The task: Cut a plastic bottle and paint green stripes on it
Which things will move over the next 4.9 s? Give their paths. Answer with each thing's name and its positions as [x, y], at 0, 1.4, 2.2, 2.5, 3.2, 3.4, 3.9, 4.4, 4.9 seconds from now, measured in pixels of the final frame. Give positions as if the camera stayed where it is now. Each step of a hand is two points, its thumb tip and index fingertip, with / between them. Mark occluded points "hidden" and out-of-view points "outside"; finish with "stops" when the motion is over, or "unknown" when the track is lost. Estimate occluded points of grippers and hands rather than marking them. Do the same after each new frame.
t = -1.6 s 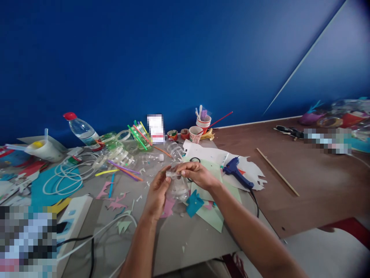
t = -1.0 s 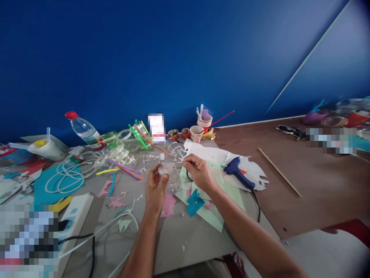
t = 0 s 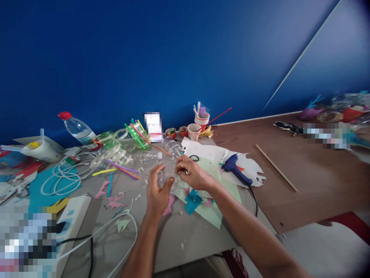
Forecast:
clear cut plastic bottle piece: [168, 178] [168, 177] [168, 176] [169, 174] [174, 162] [172, 160] [168, 163] [166, 165] [170, 164]
left hand: [171, 177]/[164, 167] [169, 175]/[162, 167] [170, 176]/[163, 167] [166, 174]/[158, 165] [149, 172]/[158, 162] [166, 175]/[159, 161] [157, 168]/[162, 168] [151, 168]/[174, 171] [167, 172]/[167, 166]
right hand: [181, 173]/[177, 176] [174, 170]/[172, 174] [182, 170]/[178, 173] [181, 162]/[177, 165] [185, 156]/[187, 158] [186, 152]/[188, 156] [187, 152]/[182, 152] [174, 169]/[173, 151] [180, 158]/[178, 150]

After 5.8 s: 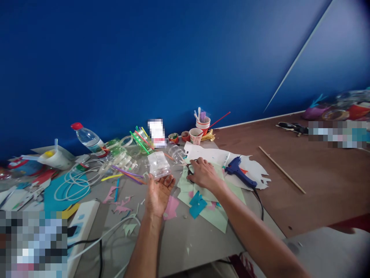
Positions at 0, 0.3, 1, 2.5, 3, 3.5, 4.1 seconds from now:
clear cut plastic bottle piece: [159, 165] [159, 165] [159, 165] [168, 166] [165, 177] [164, 177] [162, 184]
black-handled scissors: [190, 166] [190, 166] [190, 165] [186, 168] [180, 179] [178, 179] [167, 189]
left hand: [150, 172]/[163, 171] [153, 172]/[163, 171] [151, 172]/[163, 172] [161, 177]/[169, 169] [157, 174]/[155, 169] [153, 176]/[152, 174] [149, 180]/[152, 179]
right hand: [189, 176]/[191, 165] [188, 176]/[190, 163] [193, 175]/[186, 161] [174, 175]/[171, 162] [172, 187]/[171, 169] [178, 184]/[174, 182] [177, 187]/[179, 198]

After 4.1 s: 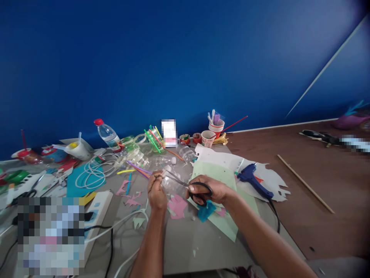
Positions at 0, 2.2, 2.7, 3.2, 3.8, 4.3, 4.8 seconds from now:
clear cut plastic bottle piece: [172, 182] hidden hidden [174, 182] [177, 177] [176, 175] [184, 177]
black-handled scissors: [190, 187] [187, 187] [186, 186] [187, 186] [201, 163] [205, 169] [210, 165]
right hand: [189, 187]/[189, 199] [186, 183]/[185, 196] [184, 186]/[184, 197] [181, 189]/[187, 197] [197, 167]/[202, 166] [209, 171]/[208, 163] [191, 170]/[185, 171]

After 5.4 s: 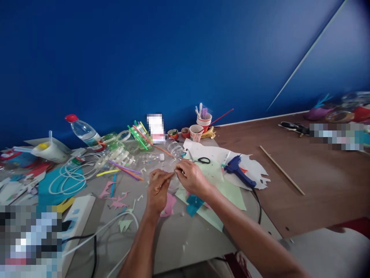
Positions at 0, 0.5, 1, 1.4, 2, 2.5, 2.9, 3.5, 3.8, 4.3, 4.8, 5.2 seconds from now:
clear cut plastic bottle piece: [172, 178] [174, 176] [174, 177] [174, 188] [174, 184] [177, 187] [176, 182] [181, 188] [182, 189] [181, 189] [177, 184] [177, 184]
left hand: [169, 178]/[175, 174] [168, 177]/[172, 174] [166, 177]/[168, 173] [165, 176]/[166, 169] [166, 176]/[168, 173] [167, 179]/[172, 178] [165, 178]/[169, 175] [171, 178]/[173, 178] [170, 180]/[173, 180] [168, 181]/[172, 180] [162, 180]/[164, 180] [153, 174]/[156, 167]
right hand: [178, 170]/[177, 174] [182, 170]/[184, 171] [179, 167]/[174, 162] [179, 176]/[178, 178] [172, 174]/[169, 178] [173, 176]/[173, 182] [175, 171]/[173, 176] [177, 175]/[175, 179] [177, 176]/[176, 181] [175, 175]/[176, 181] [177, 173]/[177, 179] [178, 171]/[176, 173]

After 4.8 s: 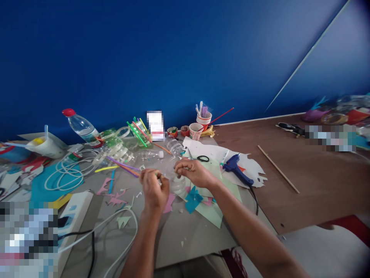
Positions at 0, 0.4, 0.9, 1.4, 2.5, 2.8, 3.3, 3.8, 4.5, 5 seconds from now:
clear cut plastic bottle piece: [176, 181] [177, 181] [180, 179] [172, 172] [166, 166] [162, 168] [160, 169] [165, 168] [170, 170] [169, 171]
left hand: [162, 177]/[164, 177] [153, 171]/[156, 164] [169, 174]/[170, 176] [162, 171]/[162, 171] [158, 168]/[158, 163] [148, 167]/[149, 164] [145, 167]/[147, 158] [155, 169]/[155, 166] [172, 173]/[168, 167] [171, 174]/[170, 168]
right hand: [176, 170]/[177, 176] [178, 168]/[176, 171] [178, 163]/[174, 157] [178, 162]/[175, 157] [169, 174]/[170, 156] [167, 182]/[167, 157] [167, 182]/[167, 160] [176, 168]/[174, 154] [176, 166]/[171, 168] [175, 166]/[171, 169]

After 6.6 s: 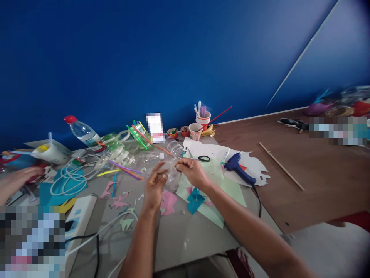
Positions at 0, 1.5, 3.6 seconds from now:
clear cut plastic bottle piece: [172, 175] [173, 173] [160, 167]
left hand: [166, 174]/[168, 171] [167, 176]/[169, 173] [147, 171]/[161, 163]
right hand: [178, 164]/[175, 167] [185, 163]/[183, 165] [168, 174]/[170, 162]

